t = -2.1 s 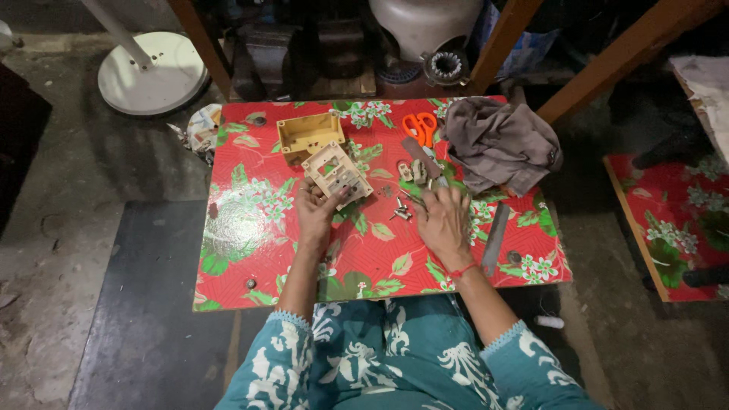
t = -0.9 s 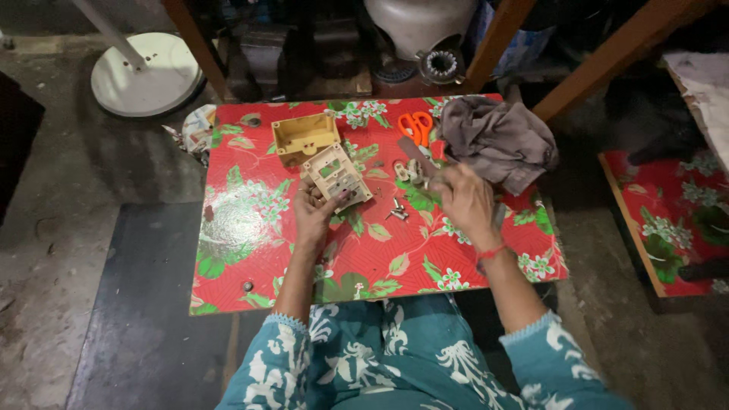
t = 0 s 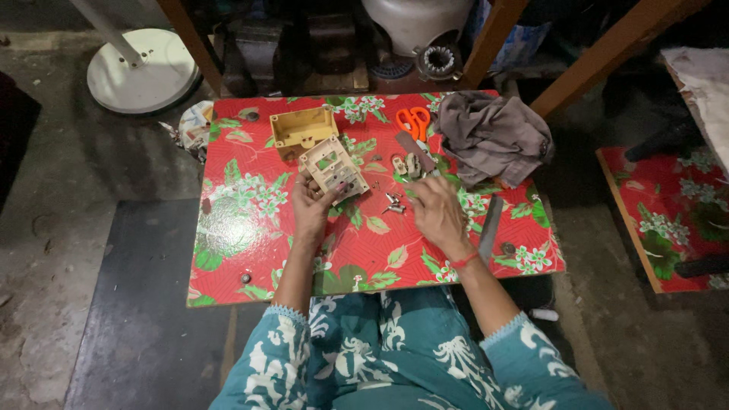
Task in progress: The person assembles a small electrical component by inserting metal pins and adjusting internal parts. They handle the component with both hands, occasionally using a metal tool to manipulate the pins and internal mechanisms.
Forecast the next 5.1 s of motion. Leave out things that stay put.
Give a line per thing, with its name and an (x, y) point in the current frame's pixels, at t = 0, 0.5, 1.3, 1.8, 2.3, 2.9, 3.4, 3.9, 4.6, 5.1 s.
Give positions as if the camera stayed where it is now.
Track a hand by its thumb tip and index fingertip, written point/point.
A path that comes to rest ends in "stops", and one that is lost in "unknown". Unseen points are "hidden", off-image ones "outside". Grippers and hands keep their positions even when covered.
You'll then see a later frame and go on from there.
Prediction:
beige plastic switch faceplate: (334, 170) (335, 170) (336, 170) (341, 173) (340, 174) (349, 177) (345, 174) (343, 174) stops
grey ceramic socket block: (343, 182) (344, 182) (345, 182) (348, 185) (347, 186) (356, 191) (352, 191) hidden hidden hidden
left hand: (338, 188)/(321, 168) (339, 189)/(321, 168) (342, 187)/(324, 169) (344, 191)/(329, 171) (345, 191)/(330, 171) (351, 199)/(337, 173) stops
right hand: (410, 199)/(406, 190) (400, 196)/(399, 193) (404, 196)/(401, 191) (401, 202)/(389, 201) (389, 209)/(391, 204) (372, 178)/(372, 177) (355, 180)/(353, 178) (352, 185)/(353, 183) (353, 183)/(349, 178) (348, 191)/(351, 186)

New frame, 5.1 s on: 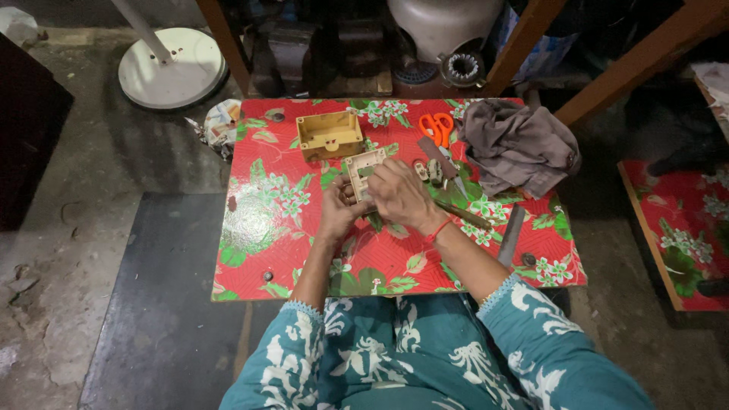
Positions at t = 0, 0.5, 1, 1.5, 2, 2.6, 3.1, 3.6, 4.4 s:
green-handled screwdriver: (456, 211) (447, 206) (420, 203) (403, 200) (400, 201) (399, 200) (394, 199) (392, 199) hidden
right hand: (374, 193)/(378, 189) (453, 215)/(458, 202) (415, 210)/(421, 200) (403, 205)/(404, 198) (403, 206)/(401, 196) (402, 207)/(400, 196) (400, 206)/(399, 195) (400, 204)/(397, 193) (383, 187)/(397, 179)

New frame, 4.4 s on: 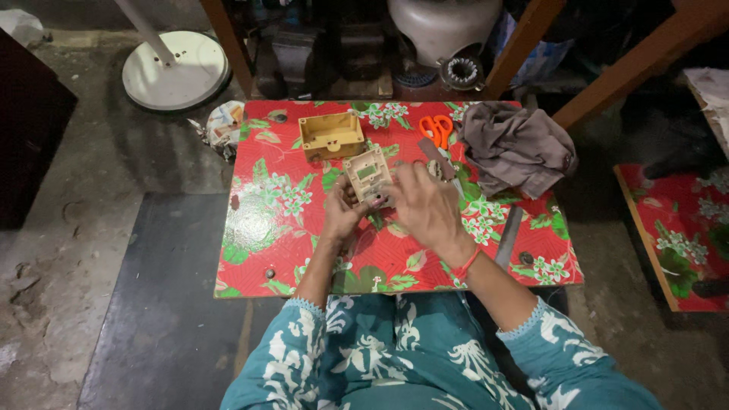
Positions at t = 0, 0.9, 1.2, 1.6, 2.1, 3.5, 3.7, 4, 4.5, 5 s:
green-handled screwdriver: hidden (420, 188) (478, 198) (482, 202) stops
left hand: (376, 201)/(364, 175) (374, 200)/(362, 173) (372, 195)/(355, 166) (374, 194)/(358, 167) (381, 203)/(375, 176) (383, 208)/(378, 186) stops
right hand: (388, 186)/(402, 179) (413, 177)/(422, 180) (473, 195)/(478, 193) (457, 211)/(467, 206) (440, 207)/(448, 196) (397, 188)/(400, 185) (382, 194)/(391, 188) (384, 192)/(394, 189) (385, 191)/(392, 191) (392, 196)/(390, 188)

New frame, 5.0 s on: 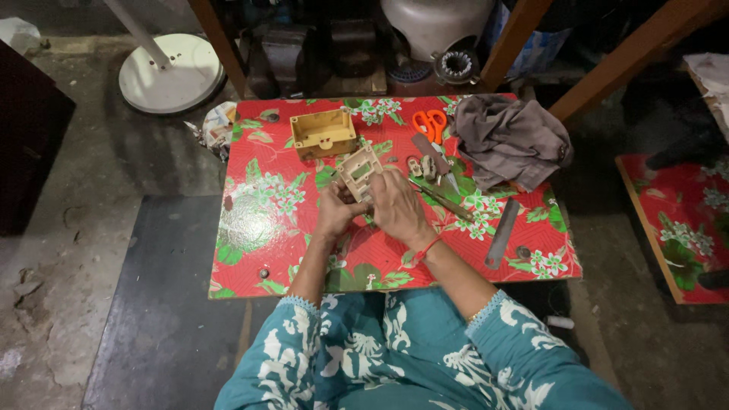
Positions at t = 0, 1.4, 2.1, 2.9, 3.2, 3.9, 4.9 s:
beige plastic switch faceplate: (362, 174) (365, 175) (421, 183) (411, 176) (404, 178) (400, 179) (397, 178)
left hand: (370, 204)/(365, 180) (373, 204)/(366, 178) (400, 219)/(406, 181) (398, 202)/(395, 179) (396, 206)/(394, 181) (398, 207)/(393, 185) (398, 206)/(386, 188)
right hand: (378, 194)/(375, 185) (370, 191)/(379, 192) (418, 195)/(419, 181) (407, 196)/(420, 179) (405, 196)/(415, 184) (404, 194)/(414, 189) (402, 195)/(412, 190)

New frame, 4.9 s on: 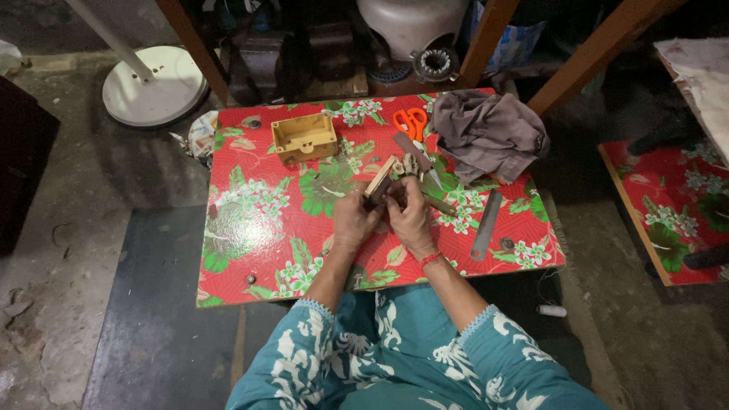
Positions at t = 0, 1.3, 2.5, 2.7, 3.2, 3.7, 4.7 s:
beige plastic switch faceplate: (379, 179) (368, 171) (360, 181) (358, 180) (351, 180) stops
left hand: (383, 206)/(370, 189) (380, 196)/(363, 196) (359, 185)/(364, 178) (357, 182)/(356, 178) (346, 180)/(347, 171) (348, 181)/(348, 175) (363, 202)/(351, 173)
right hand: (385, 195)/(395, 190) (386, 196)/(393, 190) (376, 207)/(385, 168) (378, 202)/(394, 168) (382, 198)/(393, 176) (380, 197)/(394, 176) (364, 209)/(376, 176)

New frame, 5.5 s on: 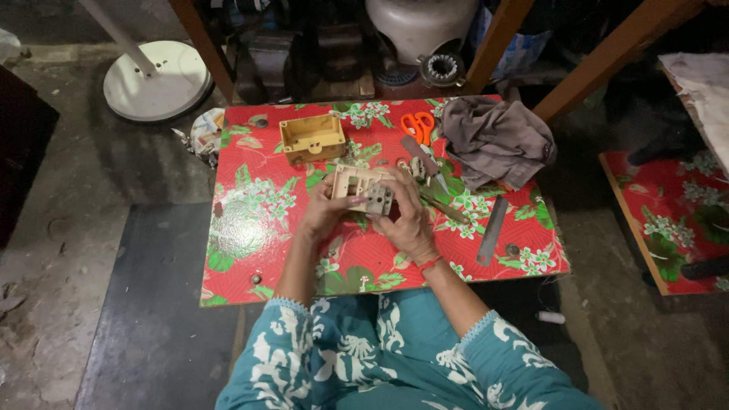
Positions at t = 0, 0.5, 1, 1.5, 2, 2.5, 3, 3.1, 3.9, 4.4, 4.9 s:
left hand: (359, 201)/(356, 173) (377, 232)/(354, 168) (369, 220)/(351, 176) (370, 225)/(363, 179) (366, 221)/(361, 184) (368, 224)/(362, 185) (367, 222)/(361, 186) stops
right hand: (374, 217)/(384, 182) (382, 217)/(378, 188) (376, 218)/(373, 186) (383, 216)/(377, 179) (380, 216)/(380, 183) (384, 214)/(382, 183) (383, 215)/(381, 183) (383, 216)/(380, 183) (416, 197)/(413, 184) (397, 207)/(400, 200) (397, 208)/(397, 202)

